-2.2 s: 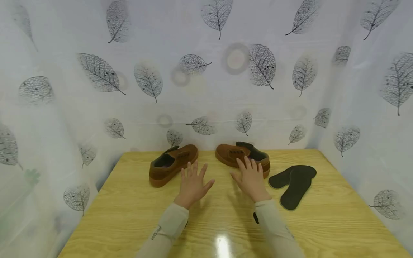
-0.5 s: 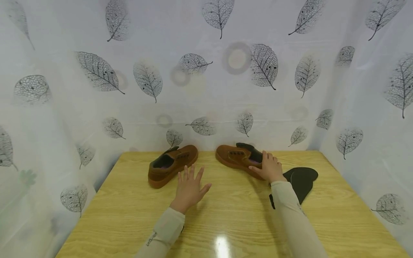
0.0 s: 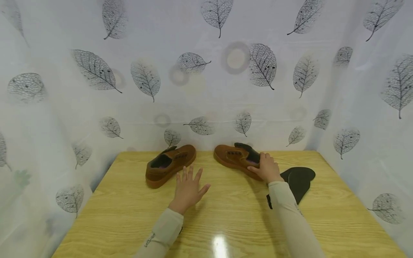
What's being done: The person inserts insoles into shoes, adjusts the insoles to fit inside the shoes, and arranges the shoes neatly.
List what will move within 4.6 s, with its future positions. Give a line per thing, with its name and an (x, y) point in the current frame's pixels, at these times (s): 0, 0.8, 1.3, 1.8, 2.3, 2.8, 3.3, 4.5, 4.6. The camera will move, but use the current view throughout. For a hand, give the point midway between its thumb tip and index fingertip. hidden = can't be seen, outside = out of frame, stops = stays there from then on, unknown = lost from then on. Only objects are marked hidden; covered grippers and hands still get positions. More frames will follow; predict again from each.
brown shoe: (239, 158) (239, 162) (237, 164) (234, 165) (233, 167) (231, 169) (230, 171) (228, 179) (228, 179)
right hand: (255, 161) (254, 166) (249, 173) (244, 177) (241, 180) (238, 182) (236, 184) (231, 195) (231, 195)

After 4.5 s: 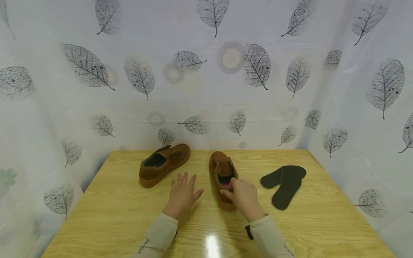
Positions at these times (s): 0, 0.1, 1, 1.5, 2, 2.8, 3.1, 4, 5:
right hand: (226, 193) (226, 193) (224, 199) (226, 199) (236, 194) (266, 189) (272, 195) (282, 190) (283, 190)

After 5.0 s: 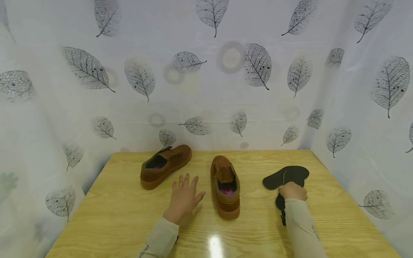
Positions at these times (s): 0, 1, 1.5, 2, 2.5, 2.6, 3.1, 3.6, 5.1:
black insole: (291, 183) (290, 184) (289, 184) (285, 182) (281, 176) (279, 175) (274, 171) (264, 170) (231, 188)
right hand: (285, 191) (285, 190) (286, 187) (281, 186) (277, 180) (276, 179) (273, 178) (265, 178) (236, 192)

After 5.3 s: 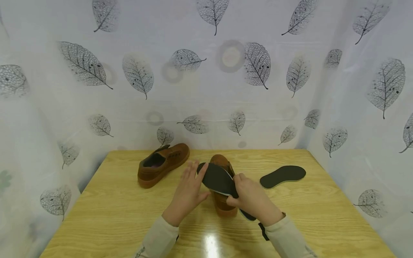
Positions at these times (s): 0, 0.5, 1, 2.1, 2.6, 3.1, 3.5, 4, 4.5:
black insole: (228, 188) (221, 190) (221, 191) (222, 189) (218, 190) (219, 191) (220, 189) (238, 185) (246, 190)
left hand: (208, 180) (211, 185) (212, 188) (212, 190) (216, 190) (217, 191) (217, 187) (206, 179) (208, 180)
right hand: (232, 191) (228, 195) (227, 195) (225, 188) (217, 189) (218, 192) (222, 193) (235, 184) (243, 182)

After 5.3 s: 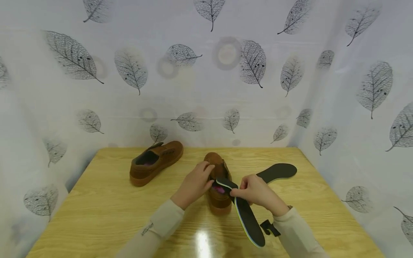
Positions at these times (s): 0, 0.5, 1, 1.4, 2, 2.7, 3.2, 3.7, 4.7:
black insole: (239, 201) (236, 198) (235, 197) (234, 197) (230, 194) (228, 192) (225, 190) (222, 187) (221, 188)
right hand: (237, 195) (235, 192) (232, 192) (232, 191) (229, 188) (225, 183) (222, 179) (219, 177) (218, 187)

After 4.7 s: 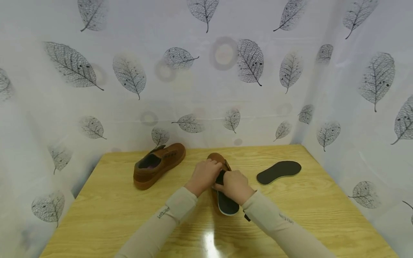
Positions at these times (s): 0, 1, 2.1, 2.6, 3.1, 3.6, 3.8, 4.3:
black insole: (223, 188) (221, 182) (220, 182) (222, 181) (222, 179) stops
right hand: (219, 188) (221, 190) (219, 193) (223, 196) (222, 190) (222, 189) (222, 187) (220, 184)

